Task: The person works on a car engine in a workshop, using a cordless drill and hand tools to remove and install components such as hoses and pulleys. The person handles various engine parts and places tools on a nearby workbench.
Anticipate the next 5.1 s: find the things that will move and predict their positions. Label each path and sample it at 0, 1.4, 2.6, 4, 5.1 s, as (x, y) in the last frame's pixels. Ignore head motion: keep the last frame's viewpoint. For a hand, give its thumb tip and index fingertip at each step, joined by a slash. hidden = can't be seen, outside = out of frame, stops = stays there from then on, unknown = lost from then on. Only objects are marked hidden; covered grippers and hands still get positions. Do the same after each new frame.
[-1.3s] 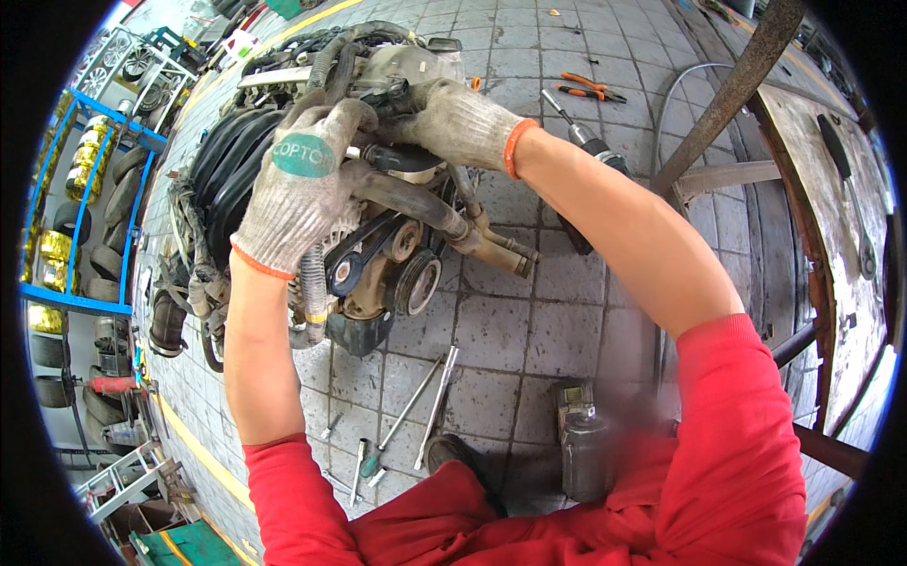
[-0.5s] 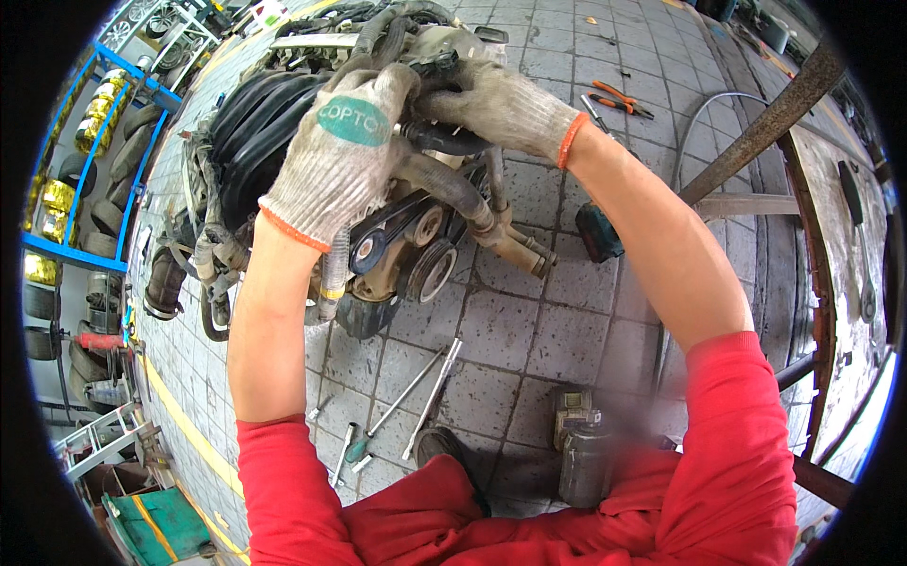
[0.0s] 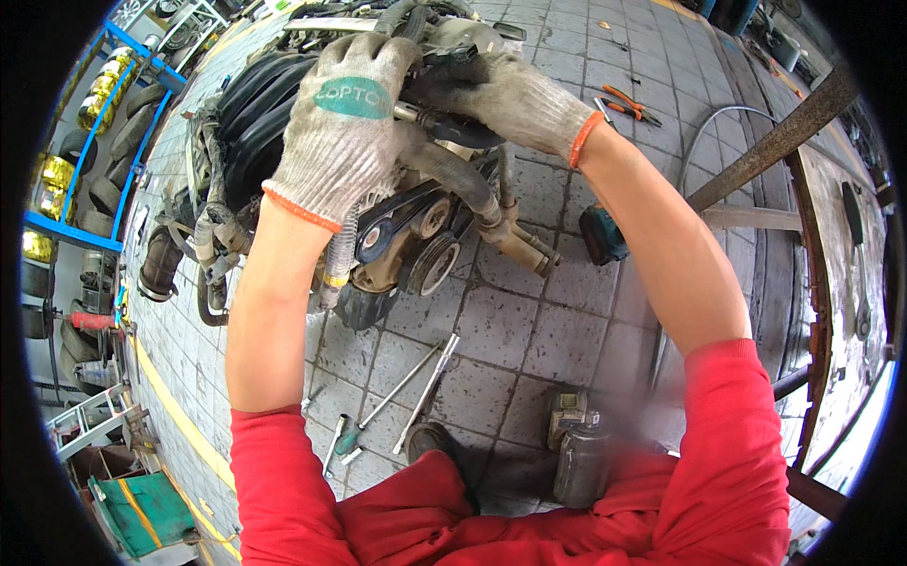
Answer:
left hand: (404, 118)/(406, 54) (407, 112)/(404, 53) (402, 109)/(403, 49) (407, 82)/(397, 20) (341, 107)/(351, 49)
right hand: (441, 108)/(421, 99) (438, 105)/(417, 97) (437, 107)/(412, 99) (425, 88)/(416, 71) (424, 114)/(425, 105)

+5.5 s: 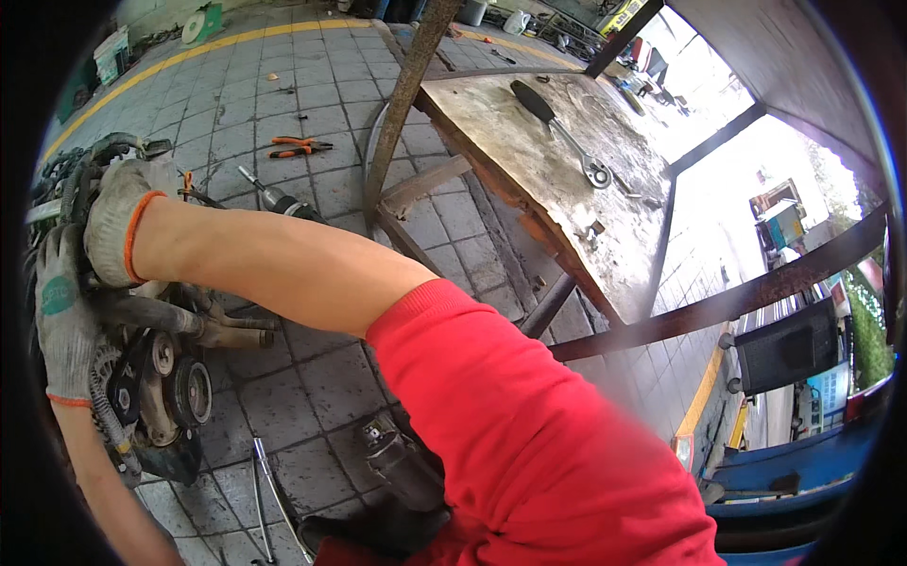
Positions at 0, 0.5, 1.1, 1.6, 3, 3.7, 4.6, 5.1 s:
left hand: (77, 283)/(66, 226) (89, 271)/(85, 207) (92, 277)/(75, 209) (93, 274)/(75, 205) (96, 271)/(80, 207) (88, 314)/(67, 279) (78, 358)/(65, 341) (54, 281)/(44, 270)
right hand: (115, 268)/(117, 253) (125, 249)/(133, 236) (99, 267)/(110, 245) (92, 277)/(102, 246) (96, 285)/(104, 249) (156, 271)/(143, 245) (194, 351)/(195, 317) (172, 304)/(167, 275)

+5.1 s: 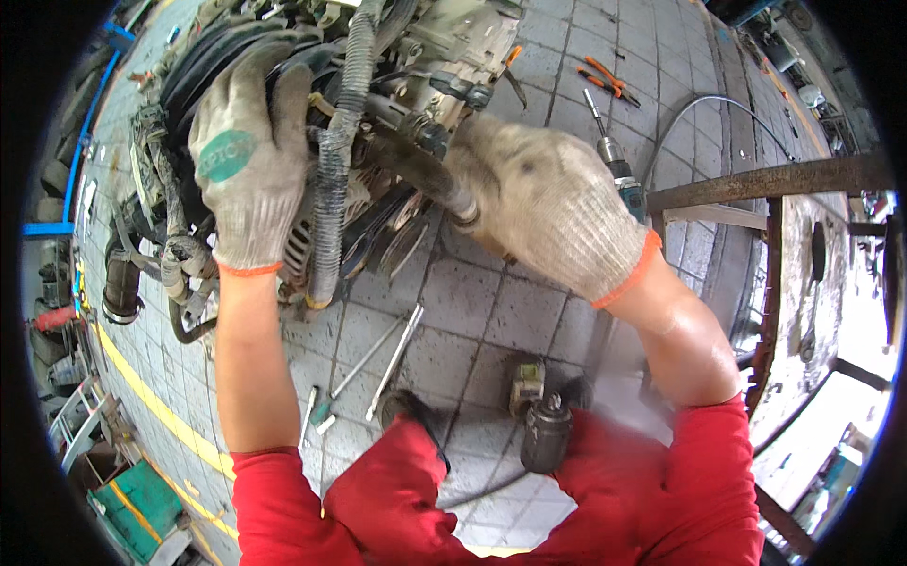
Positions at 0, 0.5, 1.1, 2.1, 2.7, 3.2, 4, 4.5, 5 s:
deep steel socket: hidden hidden hidden hidden hidden hidden (577, 552) (545, 395) (539, 365)
left hand: (293, 74)/(274, 54) (303, 85)/(290, 62) (319, 102)/(300, 62) (323, 113)/(308, 72) (304, 134)/(291, 113) (274, 160)/(250, 149) (570, 477)/(589, 486) (555, 352)/(550, 356) (546, 367)/(533, 361)
right hand: (471, 190)/(477, 154) (448, 127)/(468, 109) (477, 165)/(483, 156) (467, 166)/(499, 164) (525, 293)/(544, 169) unknown

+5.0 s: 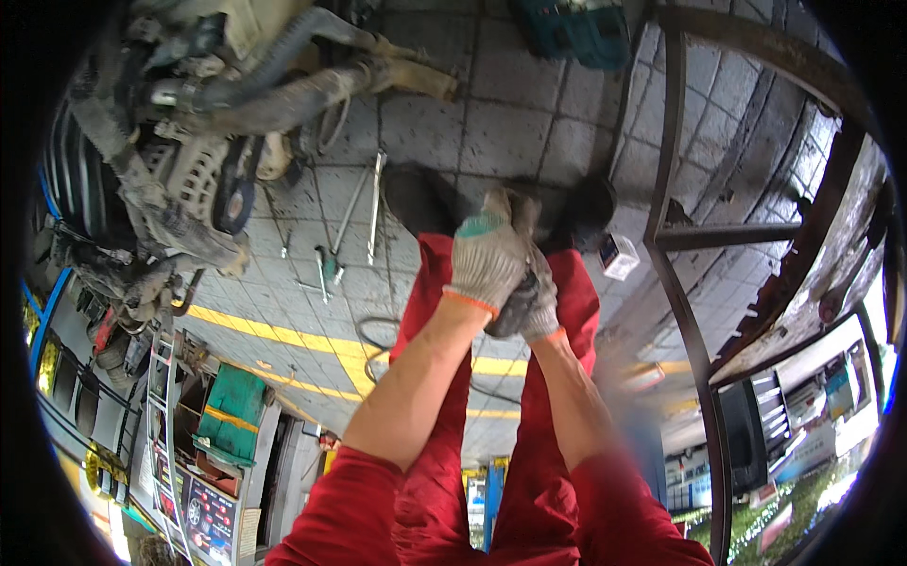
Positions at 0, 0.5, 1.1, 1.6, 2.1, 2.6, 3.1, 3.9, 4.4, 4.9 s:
grey cordless impact wrench: (516, 300) (501, 387) (409, 483) (423, 460) (212, 401) hidden hidden hidden hidden hidden
deep steel socket: (485, 240) (436, 220) (412, 308) (438, 303) (322, 138) (313, 52) outside outside (204, 35) outside
left hand: (519, 213)/(505, 205) (392, 141)/(411, 167) (382, 198)/(398, 237) (381, 241)/(407, 275) (212, 96)/(245, 68) (362, 61)/outside (268, 88)/(283, 83) (241, 84)/(253, 77) (264, 84)/(260, 79) (239, 80)/(251, 84)
right hand: (501, 267)/(514, 233) (499, 360)/(510, 301) (479, 403)/(488, 328) (508, 411)/(498, 347) (502, 376)/(464, 299) (471, 236)/(365, 151) (512, 226)/(400, 75) outside/(280, 6) unknown

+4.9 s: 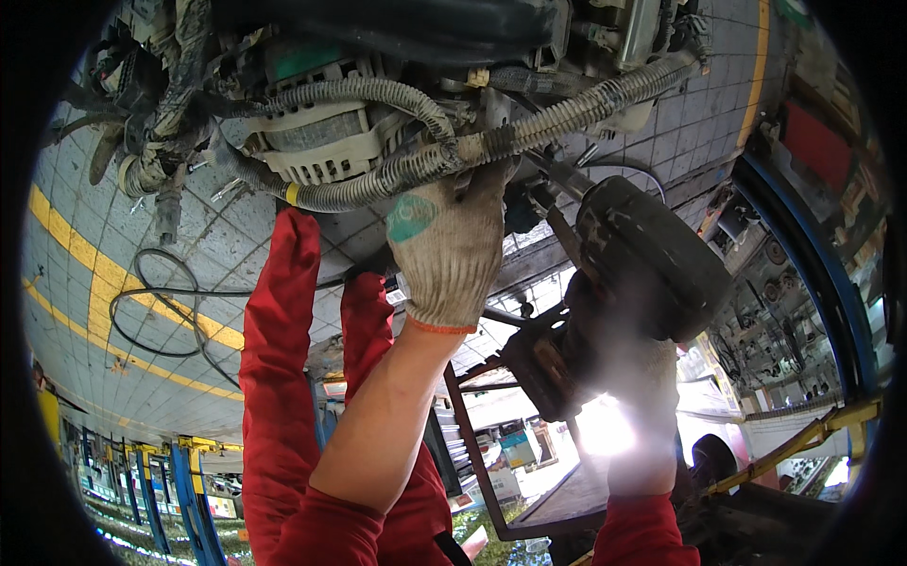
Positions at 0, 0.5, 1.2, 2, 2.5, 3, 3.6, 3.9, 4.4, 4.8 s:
grey cordless impact wrench: (649, 262) (645, 264) (655, 235) (644, 251) (653, 270) (658, 252) (655, 247) (651, 258) (590, 334) (472, 353)
deep steel socket: (543, 163) (542, 163) (531, 150) (533, 151) (542, 166) (541, 149) (540, 145) (542, 146) (552, 219) (451, 275)
left hand: (502, 167)/(483, 150) (503, 170)/(485, 154) (549, 226)/(553, 189) (561, 216)/(586, 187) (575, 232)/(592, 200) (573, 212)/(588, 187) (572, 215)/(574, 174) (571, 214)/(574, 172) (500, 241)/(520, 215) (450, 142)/(458, 129)
right hand: (581, 319)/(563, 290) (573, 321)/(557, 291) (587, 291)/(582, 261) (593, 295)/(598, 252) (592, 319)/(584, 293) (589, 298)/(580, 267) (585, 294)/(582, 260) (587, 303)/(582, 275) (527, 343)/(538, 315) (423, 380)/(427, 359)

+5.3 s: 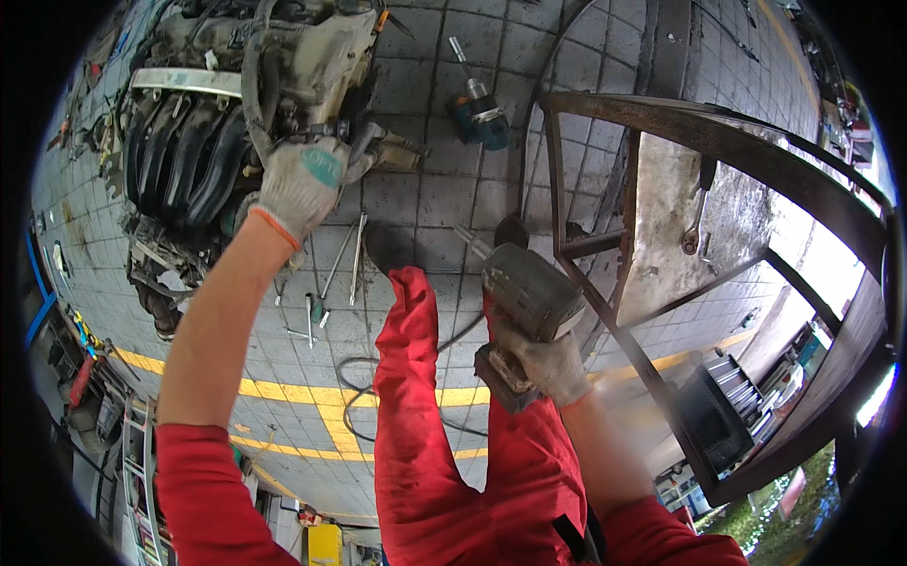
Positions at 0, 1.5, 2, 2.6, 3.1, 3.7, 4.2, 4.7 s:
grey cordless impact wrench: (531, 294) (525, 304) (526, 305) (524, 317) (492, 322) (535, 334) (549, 419) (560, 439)
deep steel socket: (466, 235) (471, 255) (475, 258) (481, 259) (441, 276) (479, 266) (525, 341) (563, 393)
left hand: (326, 171)/(332, 157) (365, 149)/(376, 147) (413, 187)/(404, 192) (336, 263)/(327, 253) (311, 247)/(289, 223) (278, 225)/(287, 227) (461, 397)/(460, 381) (454, 421)/(440, 385)
right hand: (499, 333)/(497, 311) (496, 339)/(500, 316) (499, 342)/(503, 318) (493, 347)/(502, 315) (466, 359)/(471, 328) (504, 373)/(505, 354) (550, 438)/(539, 409) (556, 452)/(576, 420)

